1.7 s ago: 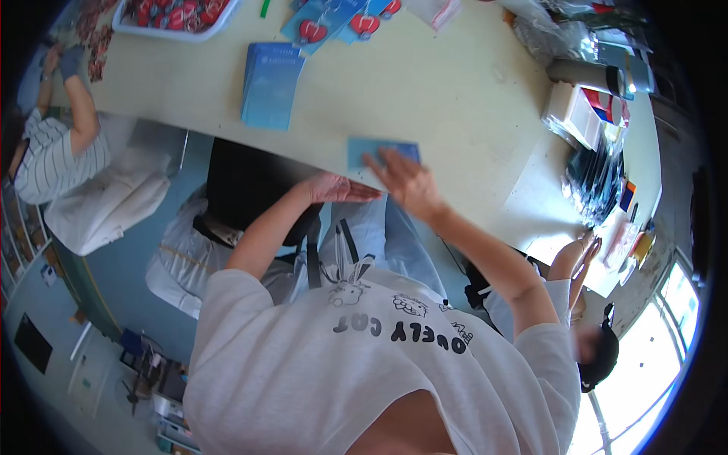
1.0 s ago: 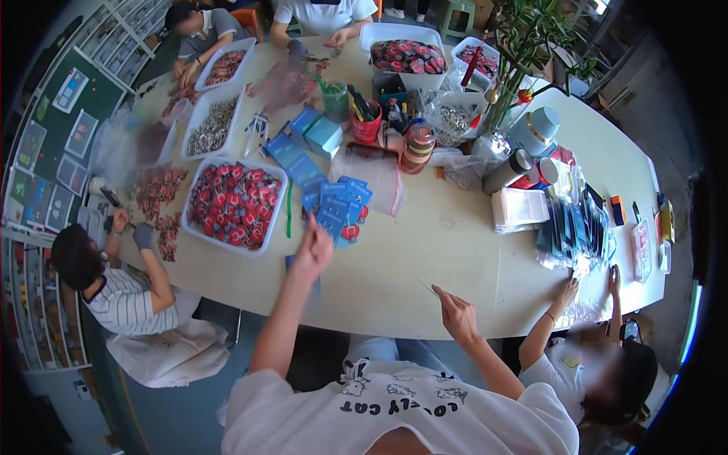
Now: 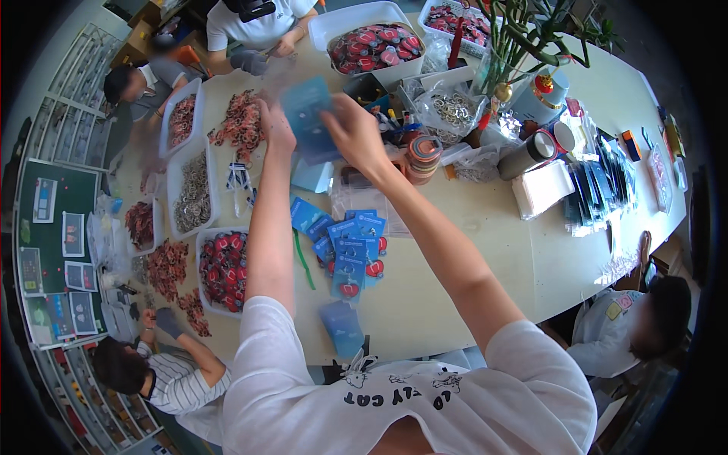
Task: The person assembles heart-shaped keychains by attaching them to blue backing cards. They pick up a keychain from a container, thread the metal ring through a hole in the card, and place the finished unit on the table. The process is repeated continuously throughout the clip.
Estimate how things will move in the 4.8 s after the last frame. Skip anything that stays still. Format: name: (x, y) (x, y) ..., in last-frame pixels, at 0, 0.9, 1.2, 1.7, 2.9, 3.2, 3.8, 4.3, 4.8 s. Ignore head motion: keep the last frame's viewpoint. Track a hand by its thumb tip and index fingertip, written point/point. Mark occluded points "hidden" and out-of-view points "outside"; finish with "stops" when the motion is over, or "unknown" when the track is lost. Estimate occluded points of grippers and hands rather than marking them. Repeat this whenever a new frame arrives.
single blue backing card: (311, 118) (292, 126) (314, 128) (315, 135) (391, 260) (383, 273) (424, 307) (484, 411) (391, 347)
left hand: (258, 98)/(288, 85) (259, 98)/(287, 87) (257, 94)/(288, 85) (253, 97)/(281, 86) (288, 260)/(300, 253) (304, 329)/(294, 318) (315, 346)/(311, 333) (452, 381)/(461, 371) (375, 381)/(382, 372)
right hand: (331, 121)/(333, 105) (316, 112)/(315, 100) (321, 120)/(317, 106) (324, 125)/(320, 112) (400, 252)/(399, 247) (394, 267)/(392, 265) (435, 308)/(431, 297) (487, 408)/(502, 395) (410, 347)/(414, 338)

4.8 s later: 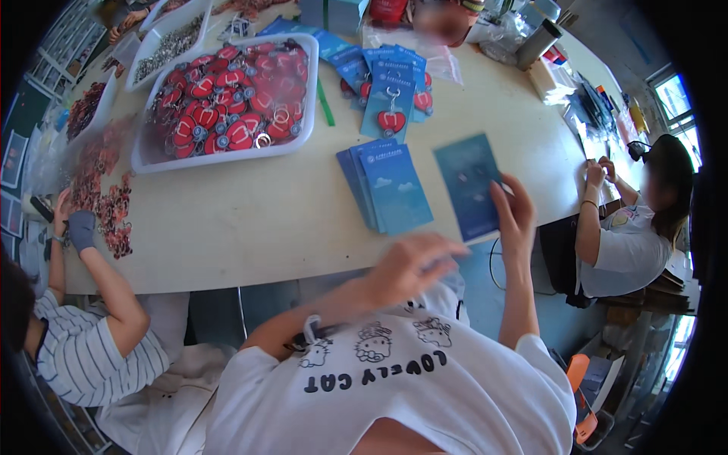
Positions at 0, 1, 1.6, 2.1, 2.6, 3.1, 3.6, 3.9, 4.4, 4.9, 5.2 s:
single blue backing card: (472, 188) (445, 168) (382, 189) stops
bunch of blue cards with heart keychains: (391, 91) (391, 91) (391, 91) (391, 91) (391, 91) (376, 81) (408, 54) (467, 60) (502, 75) (510, 51) (510, 51)
green plastic strap: (325, 102) (325, 102) (325, 102) (325, 102) (325, 102) (325, 102) (325, 102) (325, 102) (346, 98) (341, 55) (338, 19)
left hand: (448, 274)/(462, 244) (372, 224)/(329, 175) (360, 116)/(337, 89) (370, 50)/(348, 31) (371, 60)/(338, 40) (357, 83)/(320, 65) (391, 70)/(357, 40) (453, 69)/(427, 29) (331, 91)/(334, 84) (323, 78)/(324, 71) (331, 46)/(326, 43)
right hand: (499, 185)/(496, 175) (460, 181)/(470, 189) (429, 135)/(421, 116) (425, 40)/(424, 23) (414, 91)/(426, 58) (372, 99)/(416, 68) (408, 81)/(405, 72) (470, 81)/(462, 79) (505, 73)/(502, 73) (372, 60)/(361, 41) (320, 69)/(308, 50)

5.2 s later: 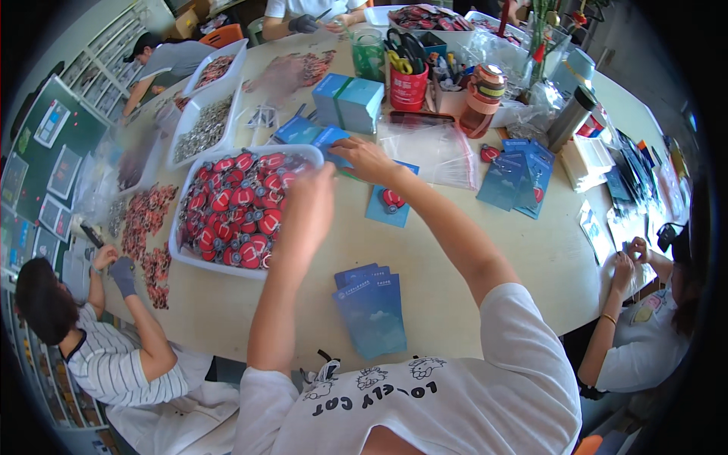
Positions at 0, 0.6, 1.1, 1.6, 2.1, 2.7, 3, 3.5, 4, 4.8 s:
green plastic strap: (320, 162) (263, 80) (318, 161) (326, 182) (355, 186) (354, 208) (359, 216) (358, 222) (375, 209) (362, 234)
green plastic strap: (347, 172) (346, 129) (376, 101) (342, 165) (367, 166) (370, 188) (373, 198) (379, 193) (390, 186) (371, 215)
left hand: (329, 178)/(325, 173) (303, 100)/(316, 98) (362, 144)/(380, 142) (342, 164)/(349, 154) (357, 173)/(374, 163) (365, 179)/(369, 168) (371, 196)/(379, 206) (370, 197)/(381, 203) (372, 202)/(378, 192) (375, 204)/(379, 202)
right hand: (340, 173)/(329, 151) (353, 113)/(344, 112) (388, 99)/(382, 98) (373, 195)/(366, 185) (382, 206)/(376, 192) (386, 198)/(377, 174) (391, 199)/(386, 186) (392, 190)/(404, 188) (398, 175)/(418, 190) (378, 206)/(389, 198)

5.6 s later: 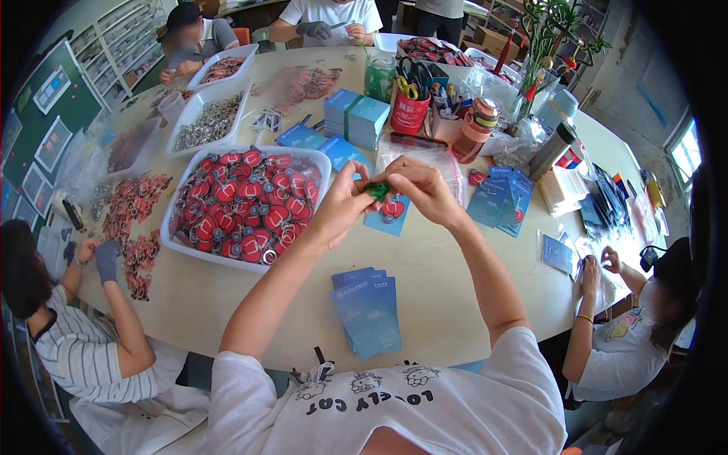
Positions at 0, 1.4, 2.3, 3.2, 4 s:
single blue card with heart keychain: (388, 210) (388, 210) (388, 210) (413, 204) (501, 205)
green plastic strap: (377, 190) (380, 65) hidden hidden hidden
green plastic strap: (380, 189) (382, 64) hidden hidden hidden
left hand: (378, 186)/(369, 176) (381, 79)/(383, 66) (359, 111)/(360, 97) (398, 215)/(389, 189) (410, 176)/(394, 136)
right hand: (386, 188)/(378, 176) (394, 68)/(385, 70) (438, 134)/(425, 123) (434, 201)/(434, 205) (437, 207)/(439, 196)

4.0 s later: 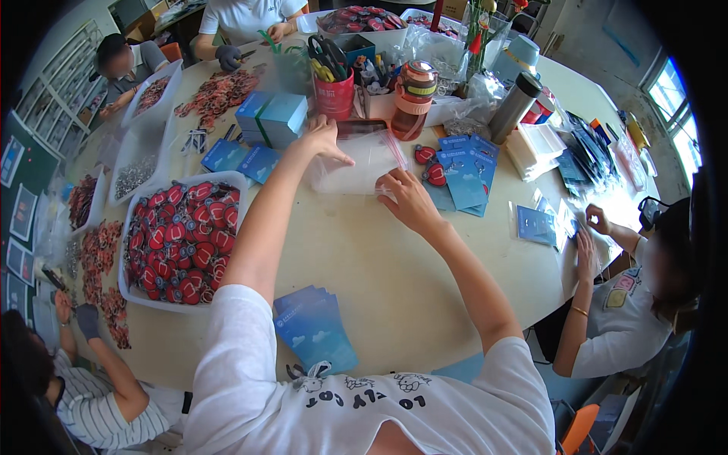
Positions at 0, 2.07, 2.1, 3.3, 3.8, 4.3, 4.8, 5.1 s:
thin stack of blue backing cards: (260, 164) (260, 164) (260, 164) (260, 164) (260, 164) (260, 164) (282, 166) (273, 167)
left hand: (351, 167)/(329, 125) (344, 198)/(321, 161) (344, 205)/(317, 160) (335, 192)/(324, 175) (329, 186)/(315, 173) (330, 173)/(303, 153) (308, 268)/(292, 237) (281, 339)/(266, 315)
right hand: (383, 199)/(383, 186) (401, 166)/(404, 163) (401, 166)/(404, 167) (402, 173)/(402, 157) (400, 174)/(398, 167) (392, 157)/(400, 148) (290, 168)/(296, 152) (275, 145)/(280, 146)

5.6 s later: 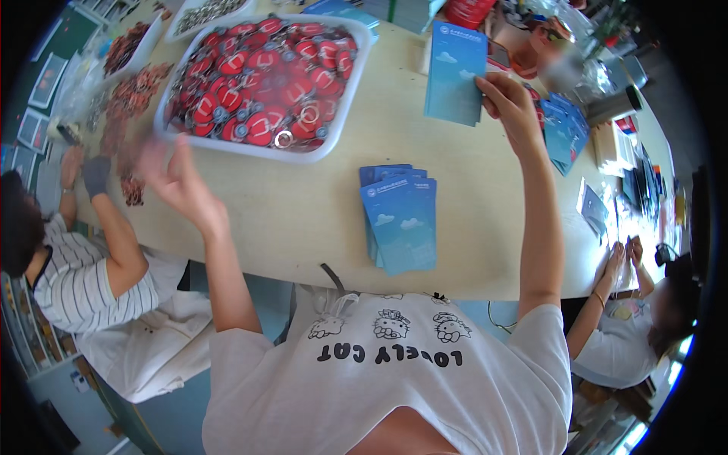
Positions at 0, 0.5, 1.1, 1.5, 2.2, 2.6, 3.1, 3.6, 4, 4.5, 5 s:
thin stack of blue backing cards: (455, 74) (403, 202) (410, 200) stops
handful of red heart keychains: hidden hidden hidden (266, 91) (272, 87) (268, 91) (271, 91) (265, 69) (260, 26) (440, 41) (419, 95)
left hand: (186, 144)/(177, 141) (189, 117)/(182, 117) (193, 120)/(178, 129) (260, 138)/(218, 71) (280, 131)/(231, 64) (275, 132)/(213, 83) (288, 133)/(232, 57) (275, 91)/(239, 34) (265, 42)/outside (444, 68)/outside (404, 114)/(405, 67)
right hand: (476, 81)/(470, 83) (428, 202)/(433, 179) (385, 100)/(383, 66) (330, 117)/(275, 46) (315, 125)/(280, 42) (307, 128)/(283, 40) (308, 126)/(274, 43) (292, 101)/(266, 25) (282, 47)/outside (446, 72)/outside (436, 127)/(434, 64)

